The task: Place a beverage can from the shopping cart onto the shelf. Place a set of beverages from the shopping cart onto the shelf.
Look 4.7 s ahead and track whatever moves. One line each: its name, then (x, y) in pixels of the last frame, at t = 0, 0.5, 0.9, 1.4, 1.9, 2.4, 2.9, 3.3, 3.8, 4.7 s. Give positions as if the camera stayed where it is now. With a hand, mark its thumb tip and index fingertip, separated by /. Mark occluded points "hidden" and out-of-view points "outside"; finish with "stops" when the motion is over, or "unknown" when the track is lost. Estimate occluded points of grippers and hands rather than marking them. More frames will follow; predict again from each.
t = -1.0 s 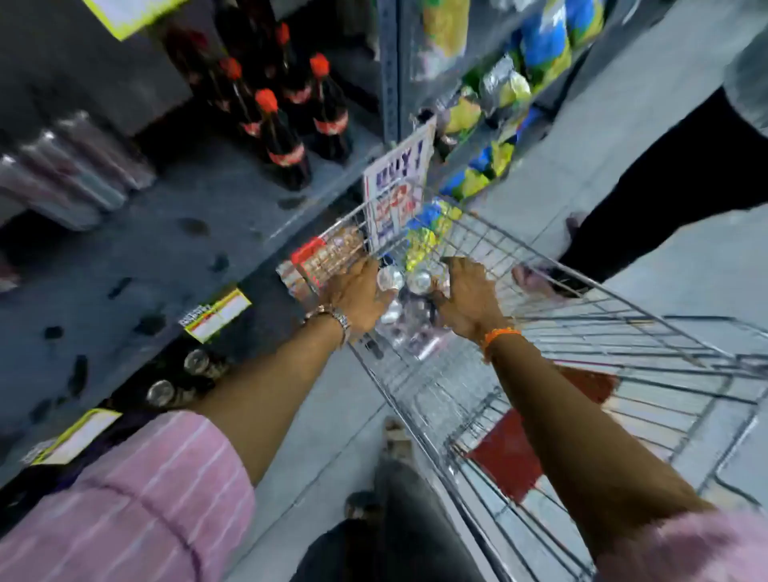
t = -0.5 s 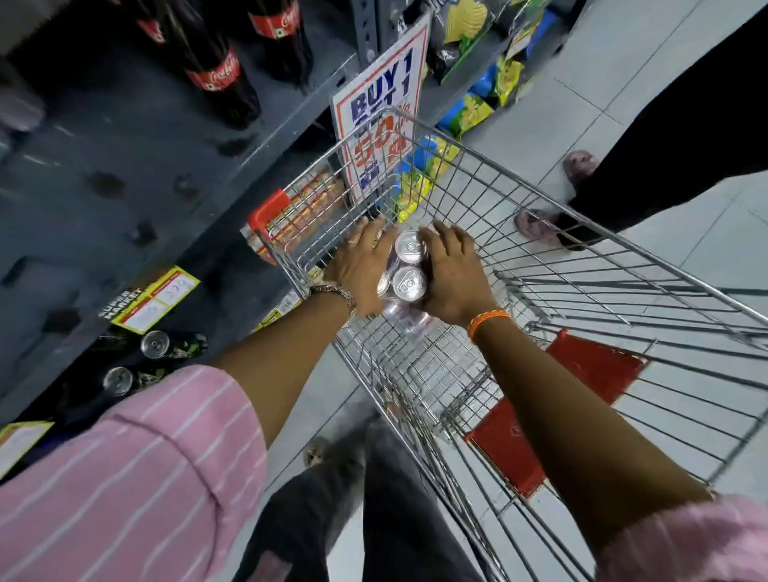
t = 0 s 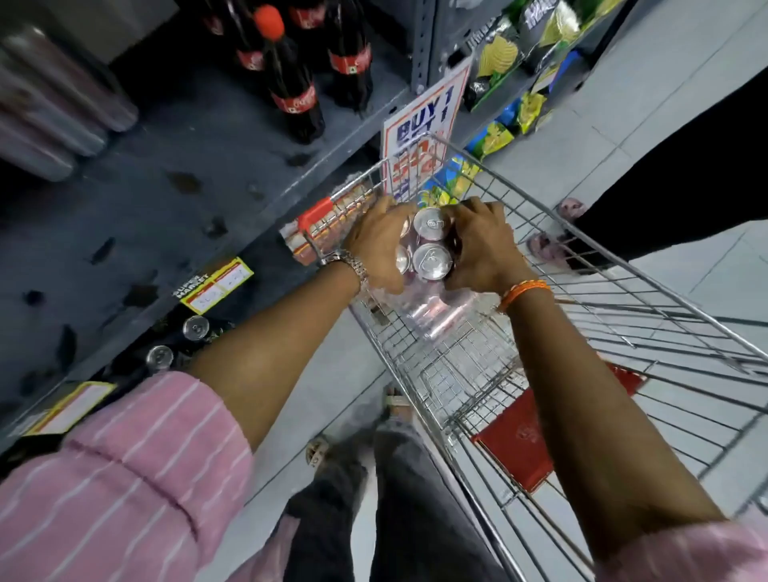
red Coca-Cola can six-pack: (427, 246) (261, 208) (16, 277) outside outside outside stops
silver Diet Coke can six-pack: (437, 312) (437, 312) (437, 312) (437, 312) (437, 312) (437, 312) (437, 312) (430, 296) (432, 296) (188, 206)
left hand: (408, 290)/(412, 209) (210, 280)/(165, 156) outside outside outside (175, 275)/(128, 196) (430, 272)/(427, 237) (427, 279)/(436, 249) (419, 286)/(432, 246) (140, 251)/(43, 181)
right hand: (441, 287)/(443, 214) (279, 251)/(227, 155) outside outside outside (283, 223)/(269, 115) (450, 298)/(484, 274) (450, 302)/(469, 292) (459, 298)/(473, 285) (221, 197)/(193, 135)

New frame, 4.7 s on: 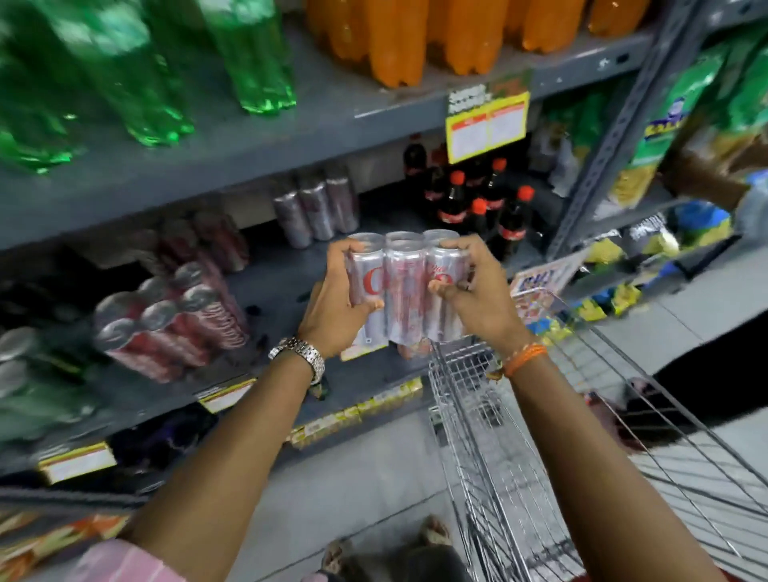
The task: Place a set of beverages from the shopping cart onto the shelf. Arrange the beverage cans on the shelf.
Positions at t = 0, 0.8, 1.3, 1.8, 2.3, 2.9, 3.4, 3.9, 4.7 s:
red Coca-Cola can six-pack: (172, 324) (172, 324) (172, 324) (172, 324) (172, 324) (193, 314) (190, 318) (210, 317) (211, 320)
silver Diet Coke can six-pack: (406, 286) (346, 258) (346, 260) (347, 264) (349, 265) (371, 259) stops
left hand: (379, 301)/(361, 252) (324, 296)/(298, 260) (297, 262)/(312, 276) (297, 271)/(311, 281) (298, 272)/(310, 283) (122, 323)/(115, 305) (112, 348)/(105, 338) (133, 346)/(122, 335) (131, 345)/(123, 332)
right hand: (435, 286)/(442, 251) (368, 274)/(373, 243) (384, 241)/(376, 250) (383, 246)/(379, 260) (385, 249)/(382, 261) (245, 275)/(251, 252) (203, 318)/(189, 298) (226, 319)/(208, 295) (222, 323)/(209, 289)

